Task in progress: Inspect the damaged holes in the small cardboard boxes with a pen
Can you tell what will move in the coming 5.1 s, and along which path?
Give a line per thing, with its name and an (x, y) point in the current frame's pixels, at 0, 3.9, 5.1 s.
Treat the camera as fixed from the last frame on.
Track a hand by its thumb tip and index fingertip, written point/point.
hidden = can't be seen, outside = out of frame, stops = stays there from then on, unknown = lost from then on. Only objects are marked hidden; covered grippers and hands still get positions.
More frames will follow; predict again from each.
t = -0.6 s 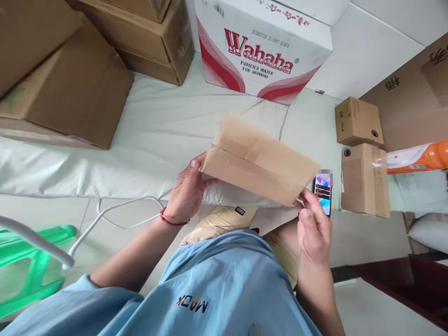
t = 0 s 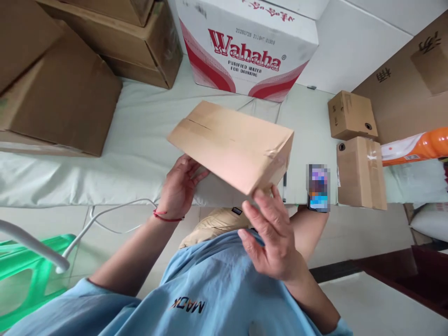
small taped cardboard box with a torn corner hole: (232, 149) (286, 170) (312, 191)
left hand: (188, 158)/(198, 156) (266, 195)/(295, 164) (287, 209)/(331, 195)

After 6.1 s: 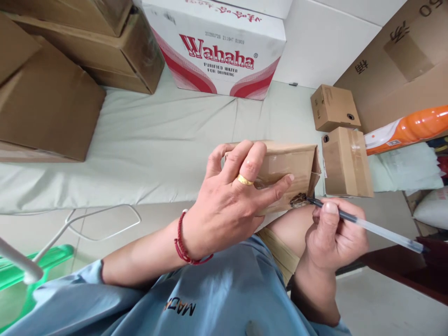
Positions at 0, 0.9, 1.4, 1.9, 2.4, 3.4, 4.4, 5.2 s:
small taped cardboard box with a torn corner hole: (280, 177) (279, 176) (278, 177) (226, 142) (248, 145) (246, 133) (238, 136) (191, 130)
pen with black grip and clear barrel: (365, 225) (357, 232) (367, 241) (273, 185) (261, 181) stops
black smartphone: (295, 185) (295, 185) (295, 185) (295, 185) (301, 177) (303, 191) (299, 187) (283, 174)
left hand: (259, 195)/(291, 178) (254, 194)/(290, 176) (255, 195)/(287, 177) (222, 170)/(230, 148) (234, 171)/(257, 148) (238, 161)/(260, 151) (227, 165)/(252, 154) (191, 168)/(190, 144)
right hand: (328, 204)/(322, 202) (315, 210)/(312, 206) (327, 215)/(324, 215) (277, 186)/(268, 176) (291, 188)/(316, 181) (274, 217)/(312, 191) (274, 209)/(311, 186) (273, 188)/(292, 177)

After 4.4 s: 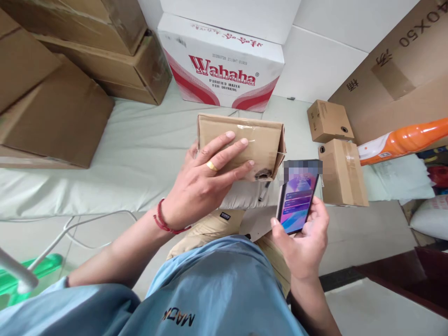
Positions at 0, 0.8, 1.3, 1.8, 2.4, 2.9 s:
small taped cardboard box with a torn corner hole: (242, 148) (200, 143) (195, 145) (230, 128) (211, 142) (219, 150)
black smartphone: (298, 197) (283, 184) (266, 178) (264, 165) stops
left hand: (230, 175)/(254, 166) (196, 178)/(200, 157) (194, 180)/(192, 158) (192, 177)/(194, 164) unknown
right hand: (273, 218)/(309, 196) (272, 196)/(290, 186) (256, 185)/(274, 160) (233, 167)/(242, 142) (241, 166)/(239, 154) (245, 181)/(250, 159)

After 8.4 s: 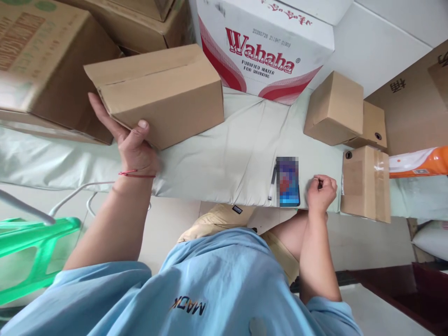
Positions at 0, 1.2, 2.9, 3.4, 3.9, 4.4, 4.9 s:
longer plain cardboard box with a corner hole: (160, 95) (234, 121) (308, 183) (313, 192) (308, 186) (290, 180) (293, 185)
left hand: (151, 128)/(94, 87) (199, 138)/(208, 137) (241, 182)/(259, 180) (243, 200)/(254, 169) (224, 193)/(233, 190) (228, 188)/(232, 181) (202, 198)/(220, 184)
right hand: (317, 181)/(314, 178) (316, 180)/(314, 178) (352, 225)/(368, 197) (367, 241)/(354, 215) (334, 242)/(341, 231) (322, 238)/(339, 217) (323, 234)/(341, 211)

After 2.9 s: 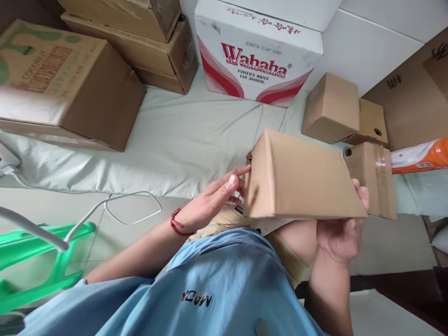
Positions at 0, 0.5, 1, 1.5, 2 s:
longer plain cardboard box with a corner hole: (301, 177) (306, 186) (301, 181) (284, 175) (286, 179)
left hand: (235, 177)/(256, 177) (239, 194)/(249, 166) (222, 189)/(231, 187) (226, 185)/(230, 179) (200, 192)/(217, 181)
right hand: (347, 217)/(363, 189) (364, 233)/(352, 208) (332, 235)/(338, 224) (318, 231)/(333, 209) (319, 226)/(335, 203)

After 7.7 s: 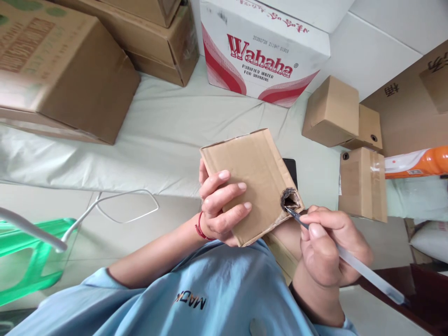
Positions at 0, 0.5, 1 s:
pen with black grip and clear barrel: (346, 256) (368, 259) (374, 255)
right hand: (311, 224)/(300, 220) (328, 225)/(315, 226) (331, 222)/(319, 225)

